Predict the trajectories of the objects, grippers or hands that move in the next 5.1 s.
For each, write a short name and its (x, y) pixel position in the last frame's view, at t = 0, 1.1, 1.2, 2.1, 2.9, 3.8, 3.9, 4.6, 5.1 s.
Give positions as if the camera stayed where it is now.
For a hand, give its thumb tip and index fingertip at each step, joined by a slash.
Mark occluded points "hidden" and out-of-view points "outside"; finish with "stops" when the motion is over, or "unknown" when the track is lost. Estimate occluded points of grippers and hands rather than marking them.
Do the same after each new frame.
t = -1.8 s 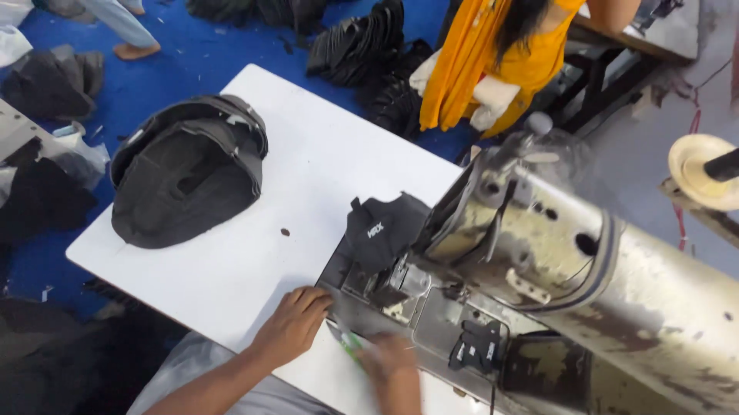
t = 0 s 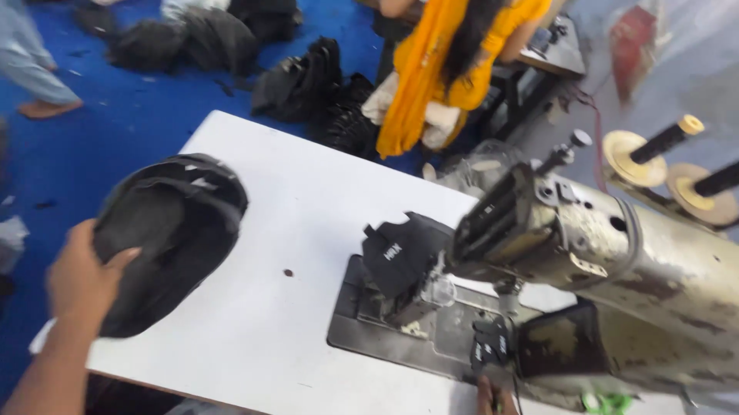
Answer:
green thread snips: hidden (456, 387) (447, 389) (459, 391) (469, 387) (467, 388) (467, 386) (473, 381) (491, 378)
black shoe upper: (162, 256) (246, 364) (258, 357) (271, 341) stops
stack of black shoe uppers: (169, 240) (138, 273) stops
left hand: (137, 252)/(92, 227) (202, 331)/(182, 298) (276, 353)/(251, 307) (325, 396)/(310, 352) (326, 397)/(312, 354) (323, 402)/(310, 357) (322, 401)/(310, 358) (326, 395)/(314, 353) (329, 395)/(313, 355)
right hand: (480, 398)/(485, 392) (485, 336)/(499, 329) (485, 343)/(505, 336) (450, 375)/(463, 369) (448, 370)/(462, 366) (446, 374)/(460, 368) (445, 371)/(459, 365) (455, 369)/(467, 363) (467, 363)/(472, 360)

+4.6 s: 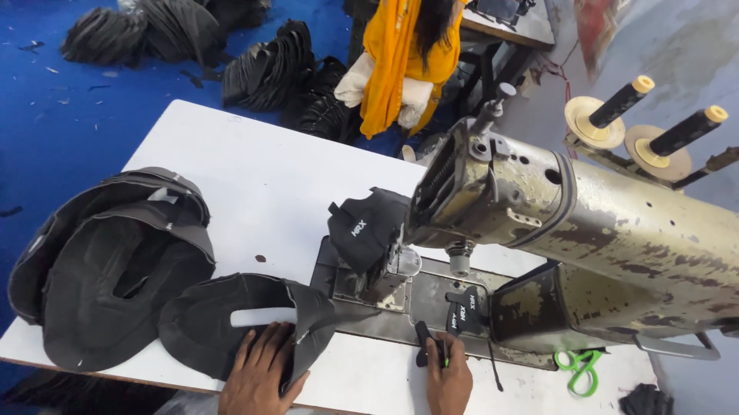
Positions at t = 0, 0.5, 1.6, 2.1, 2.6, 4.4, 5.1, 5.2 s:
green thread snips: (443, 353) (457, 349) (418, 313) (416, 316) (416, 312) (535, 394) (489, 399) (482, 400)
black shoe upper: (246, 326) (248, 327) (262, 298) (262, 298) (262, 298) (378, 344) stops
black HRX heel patch: (424, 342) (432, 338) hidden hidden hidden (484, 378) (393, 380) (373, 381)
left hand: (304, 374)/(291, 335) (307, 374)/(290, 337) (437, 405)/(436, 385) (450, 409)/(441, 385) outside/(440, 380) (355, 382)/(359, 337) (377, 349)/(374, 334) (370, 350)/(376, 334)
right hand: (431, 343)/(443, 338) (441, 337)/(447, 334) (422, 326)/(428, 317) (421, 326)/(427, 318) (421, 325)/(427, 316) (498, 382)/(510, 362) unknown

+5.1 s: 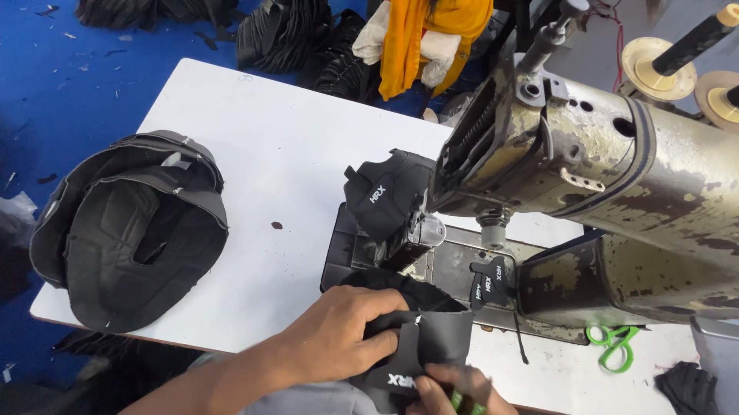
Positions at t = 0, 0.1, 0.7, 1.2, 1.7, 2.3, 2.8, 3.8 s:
green thread snips: (520, 391) (512, 392) (466, 395) (525, 392) (474, 350) (473, 279) (471, 255) hidden
black shoe upper: (410, 334) (410, 336) (404, 338) (402, 349) (401, 374) (401, 296) (398, 272) (397, 257)
black HRX heel patch: (421, 373) (400, 374) (401, 371) (399, 363) (401, 373) (402, 294) (404, 271) (399, 247)
left hand: (405, 340)/(401, 322) (398, 340)/(403, 322) (401, 352)/(393, 337) (402, 340)/(396, 328) (399, 351)/(392, 337) (401, 262)/(393, 262) (403, 235)/(397, 243) (390, 231)/(395, 218)

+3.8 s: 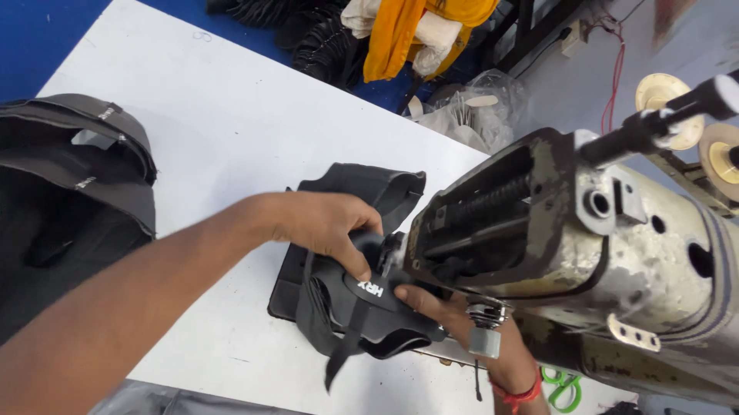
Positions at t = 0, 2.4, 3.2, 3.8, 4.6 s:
black shoe upper with HRX logo: (367, 191) (367, 191) (361, 157) (353, 158) (353, 158)
black shoe upper: (367, 300) (253, 175) (252, 191) stops
black HRX heel patch: (371, 287) hidden (284, 283) stops
left hand: (364, 283)/(371, 257) (267, 231)/(333, 206) (349, 168)/(346, 162) (319, 336)/(317, 332) (297, 359)/(296, 352)

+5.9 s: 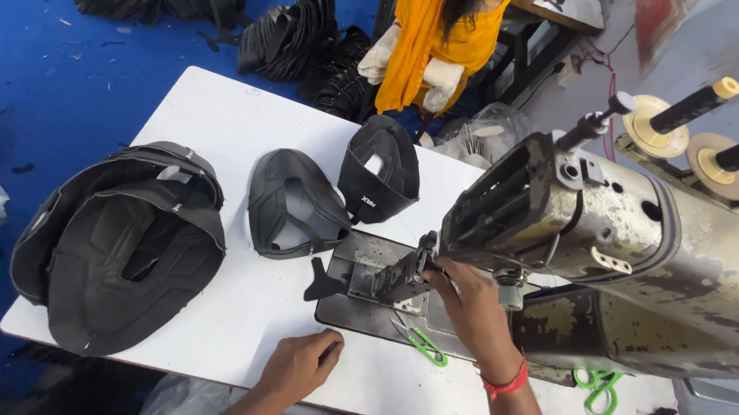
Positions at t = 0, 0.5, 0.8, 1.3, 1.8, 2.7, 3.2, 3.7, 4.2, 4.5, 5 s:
left hand: (339, 349)/(337, 344) (337, 349)/(336, 342) (337, 349)/(335, 344) (338, 349)/(337, 342) (339, 347)/(337, 342) (397, 394)/(397, 385) outside unknown
right hand: (429, 279)/(437, 260) (458, 274)/(456, 266) (465, 274)/(458, 259) (458, 267)/(451, 252) (432, 278)/(438, 257) (576, 384)/(572, 373) (642, 361)/(639, 357) (617, 343)/(611, 334) (625, 348)/(624, 354) (621, 354)/(623, 353) (614, 364)/(615, 354)

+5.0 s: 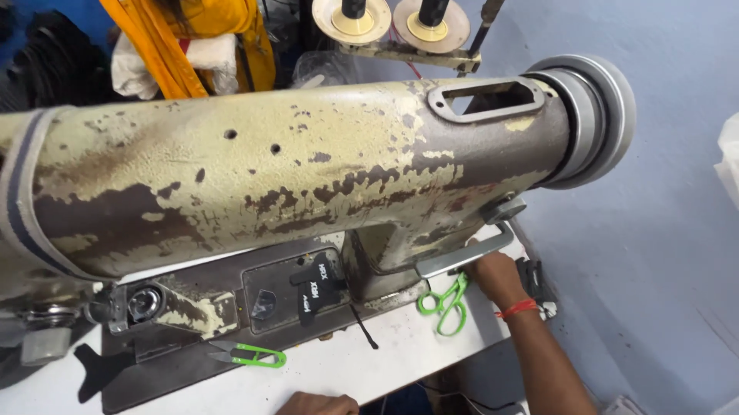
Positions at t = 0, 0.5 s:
left hand: (352, 414)/(347, 409) (399, 337)/(423, 366)
right hand: (466, 260)/(466, 249) (401, 400)/(413, 358)

